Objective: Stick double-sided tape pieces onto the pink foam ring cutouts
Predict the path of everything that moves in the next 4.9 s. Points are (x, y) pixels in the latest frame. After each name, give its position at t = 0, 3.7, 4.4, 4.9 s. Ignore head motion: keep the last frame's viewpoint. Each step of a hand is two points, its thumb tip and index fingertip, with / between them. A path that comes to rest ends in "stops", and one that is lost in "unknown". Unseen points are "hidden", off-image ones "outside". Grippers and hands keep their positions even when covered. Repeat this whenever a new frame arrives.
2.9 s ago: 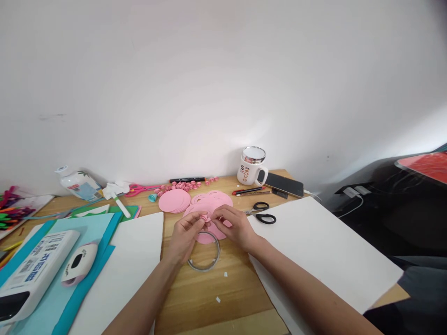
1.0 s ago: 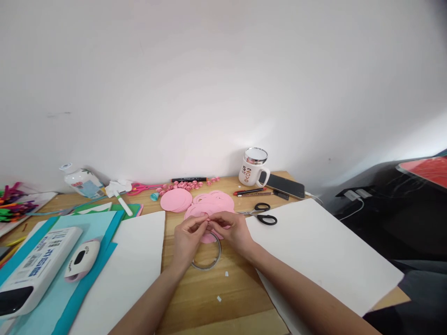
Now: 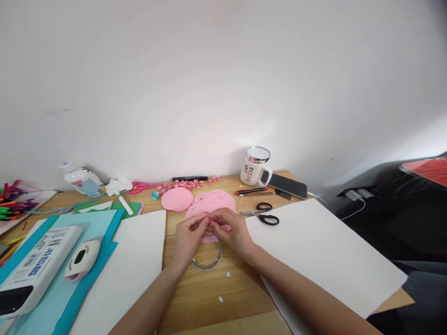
left hand: (212, 220)/(213, 217) (203, 216)/(189, 196) (199, 211)/(190, 198) (204, 213)/(189, 196)
right hand: (214, 223)/(209, 219) (270, 311)/(259, 304) (214, 216)/(211, 210) (212, 214)/(213, 208)

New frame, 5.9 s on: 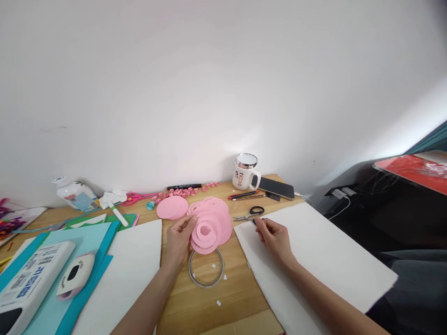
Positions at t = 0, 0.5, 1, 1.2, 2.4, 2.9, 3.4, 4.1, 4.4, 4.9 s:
pink spiral ring cutout: (205, 234) (203, 243) (201, 241) (201, 243) (202, 245) (201, 245) (202, 245) (203, 243) (208, 239) (207, 236)
left hand: (198, 219)/(198, 215) (200, 220)/(200, 218) (199, 220)/(199, 218) (201, 221)/(200, 221) (203, 221)/(202, 222) (203, 221)/(202, 223) (203, 221)/(203, 223) (204, 221)/(203, 226) (204, 222)/(204, 223) (204, 222)/(205, 222)
right hand: (256, 218)/(259, 234) (209, 217)/(205, 217) (209, 217)/(202, 222) (209, 220)/(202, 221) (208, 218)/(202, 223) (209, 220)/(206, 212) (209, 219)/(207, 211) (210, 220)/(208, 210) stops

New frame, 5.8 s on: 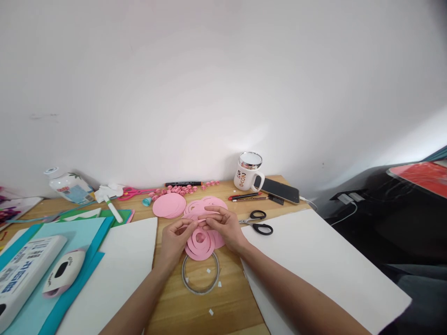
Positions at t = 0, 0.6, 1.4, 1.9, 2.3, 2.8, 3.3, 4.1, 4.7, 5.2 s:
pink spiral ring cutout: (200, 241) (200, 242) (202, 246) (203, 251) (205, 255) (206, 250) (204, 244) (204, 241) stops
left hand: (199, 224)/(199, 223) (200, 225)/(198, 232) (203, 227)/(203, 242) (205, 232)/(204, 248) (209, 241)/(202, 255) (209, 238)/(206, 249) (200, 225)/(201, 234) (201, 225)/(203, 229) stops
right hand: (207, 220)/(205, 210) (205, 225)/(207, 211) (201, 237)/(205, 220) (200, 249)/(202, 224) (197, 259)/(199, 228) (195, 255)/(207, 228) (201, 231)/(196, 227) (206, 222)/(206, 217) stops

